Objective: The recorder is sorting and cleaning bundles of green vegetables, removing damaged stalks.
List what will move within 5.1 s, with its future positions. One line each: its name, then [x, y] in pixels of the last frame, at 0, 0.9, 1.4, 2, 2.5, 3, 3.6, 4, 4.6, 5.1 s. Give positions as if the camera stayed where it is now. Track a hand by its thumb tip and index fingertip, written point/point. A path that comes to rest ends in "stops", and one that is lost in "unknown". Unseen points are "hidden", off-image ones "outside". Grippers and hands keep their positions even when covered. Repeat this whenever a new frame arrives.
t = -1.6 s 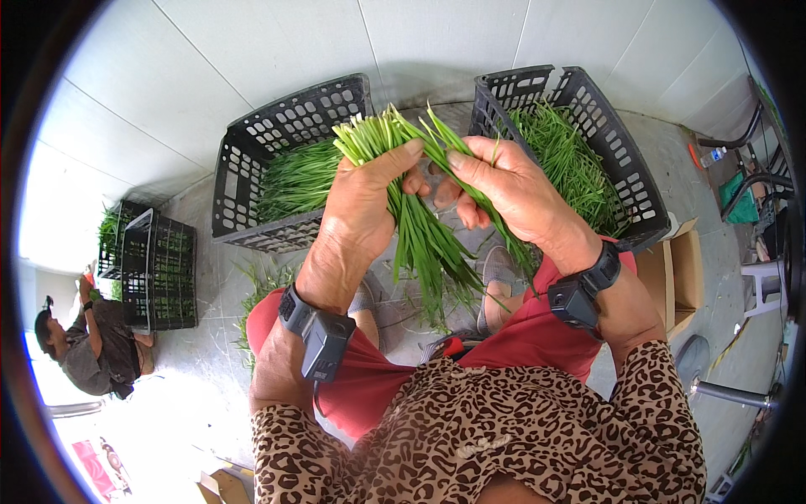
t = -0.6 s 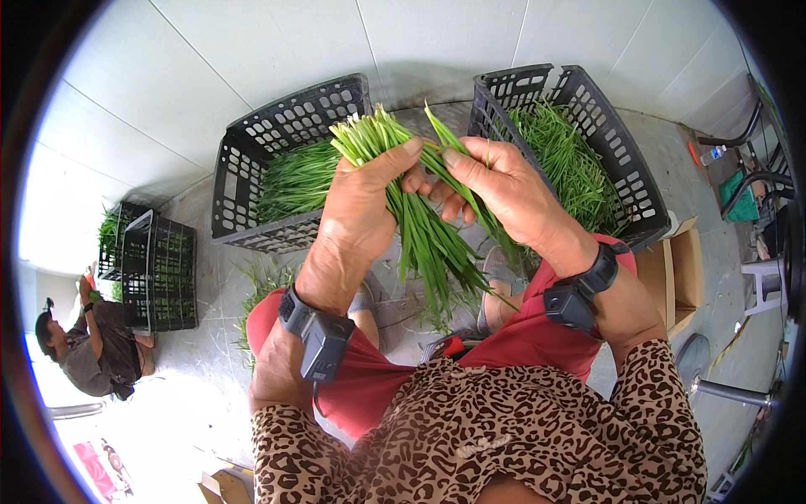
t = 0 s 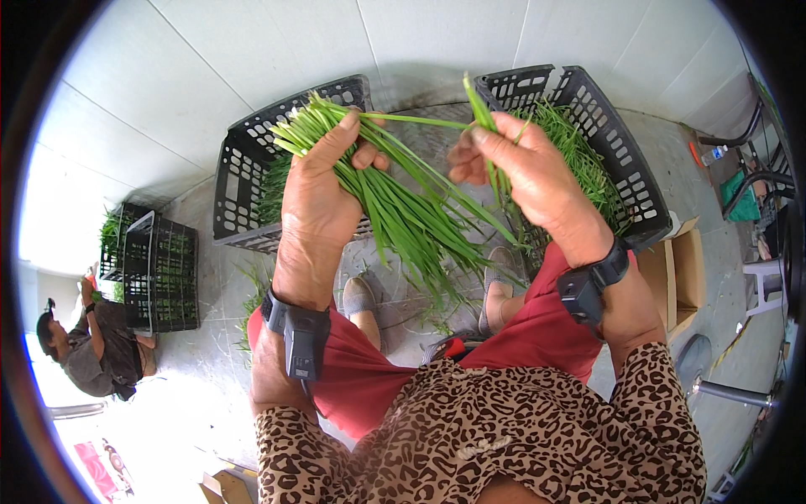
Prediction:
bunch of green chives: [378, 192] [429, 219] [434, 225] [439, 234] [425, 217] [408, 200] [397, 206] [341, 186] [350, 197] [400, 211]
small sprig of chive stalks: [494, 157] [508, 147] [506, 158] [505, 152] [505, 149] [494, 157] [459, 181] [413, 123] hidden hidden
left hand: [349, 121]/[357, 111] [448, 167]/[448, 165] [457, 179]/[460, 173] [466, 185]/[475, 178] [434, 158]/[444, 157] [406, 138]/[415, 142] [406, 135]/[402, 149] [288, 102]/[290, 118] [330, 114]/[326, 128] [417, 136]/[411, 143]
right hand: [476, 128]/[461, 142] [472, 142]/[467, 146] [466, 161]/[468, 164] [468, 152]/[467, 154] [481, 126]/[469, 150] [465, 143]/[460, 171] [440, 192]/[443, 213] [475, 148]/[469, 171] [518, 104]/[500, 107] [441, 199]/[453, 201]

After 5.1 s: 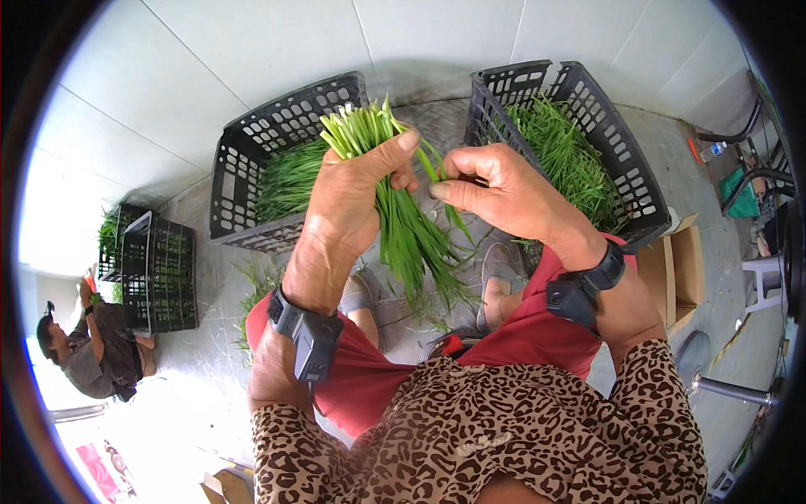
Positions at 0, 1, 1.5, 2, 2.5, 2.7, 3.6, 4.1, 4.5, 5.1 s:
bunch of green chives: [395, 208] [408, 220] [382, 190] [363, 185] [350, 189] [343, 191] [400, 200] [430, 189] [439, 176] [422, 198]
left hand: [412, 132]/[406, 140] [449, 162]/[441, 166] [376, 117]/[383, 130] [326, 103]/[344, 114] [284, 100]/[300, 106] [271, 100]/[287, 106] [351, 88]/[380, 99] [378, 86]/[435, 91] [343, 109]/[423, 99] [427, 132]/[425, 125]
right hand: [437, 195]/[449, 198] [440, 210]/[433, 205] [491, 101]/[450, 142] [494, 102]/[465, 123] [459, 159]/[458, 143] [458, 162]/[456, 151] [427, 197]/[403, 176] [416, 241]/[412, 242] [420, 219]/[420, 224] [419, 234]/[417, 219]

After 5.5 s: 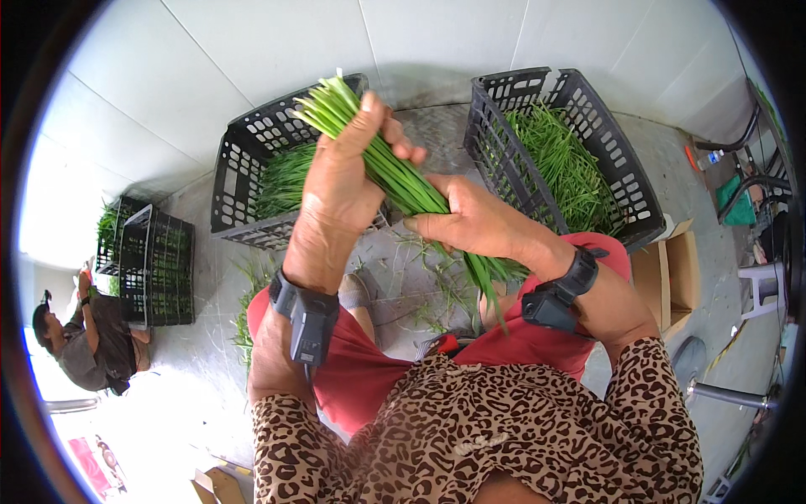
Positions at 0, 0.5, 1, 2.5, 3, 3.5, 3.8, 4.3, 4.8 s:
bunch of green chives: [403, 183] [308, 152] [303, 154] [381, 176] [381, 178] [349, 162] [328, 158] [339, 166] [345, 165]
left hand: [370, 96]/[384, 118] [213, 107]/[226, 118] [188, 125]/[202, 135] [349, 94]/[356, 110] [346, 97]/[355, 106] [284, 87]/[295, 103] [240, 97]/[254, 109] [264, 94]/[275, 106] [277, 92]/[288, 101]
right hand: [415, 228]/[420, 218] [432, 195]/[434, 206] [516, 98]/[501, 103] [452, 174]/[439, 166] [439, 201]/[413, 196] [433, 207]/[442, 222] [485, 126]/[471, 131] [500, 101]/[491, 96] [542, 76]/[513, 84]

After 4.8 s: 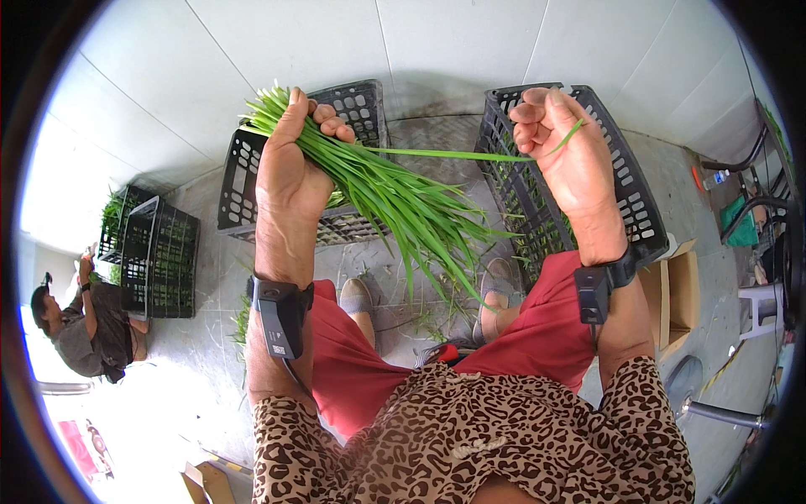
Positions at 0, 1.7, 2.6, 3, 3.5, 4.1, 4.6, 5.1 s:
bunch of green chives: [359, 171] [327, 202] [347, 196] [344, 190] [370, 188] [392, 193] stops
left hand: [296, 94]/[307, 103] [228, 102]/[253, 98] [279, 93]/[304, 96] [277, 90]/[295, 98] [319, 96]/[334, 104] [355, 102]/[369, 114] [338, 98]/[354, 109] [349, 101]/[361, 112]
right hand: [555, 95]/[526, 101] [469, 171]/[466, 172] [450, 226]/[431, 222] [456, 211]/[440, 207] [442, 198]/[442, 187] [445, 214]/[452, 220] [450, 226]/[456, 226] [476, 178]/[471, 194]

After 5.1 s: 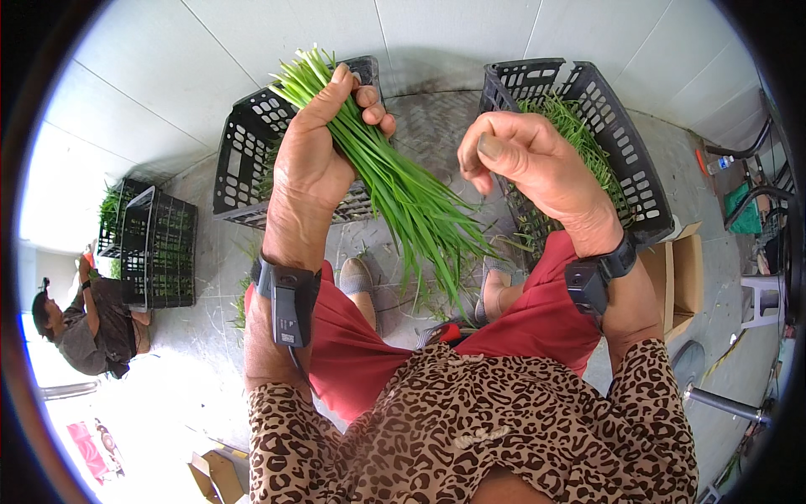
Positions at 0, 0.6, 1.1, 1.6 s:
bunch of green chives: [380, 164] [409, 173] [418, 181] [424, 182]
left hand: [339, 72]/[353, 83] [413, 95]/[415, 111] [426, 104]/[427, 120] [426, 107]/[428, 121]
right hand: [476, 146]/[472, 164] [428, 181]/[436, 167] [439, 175]/[447, 135] [443, 185]/[442, 117]

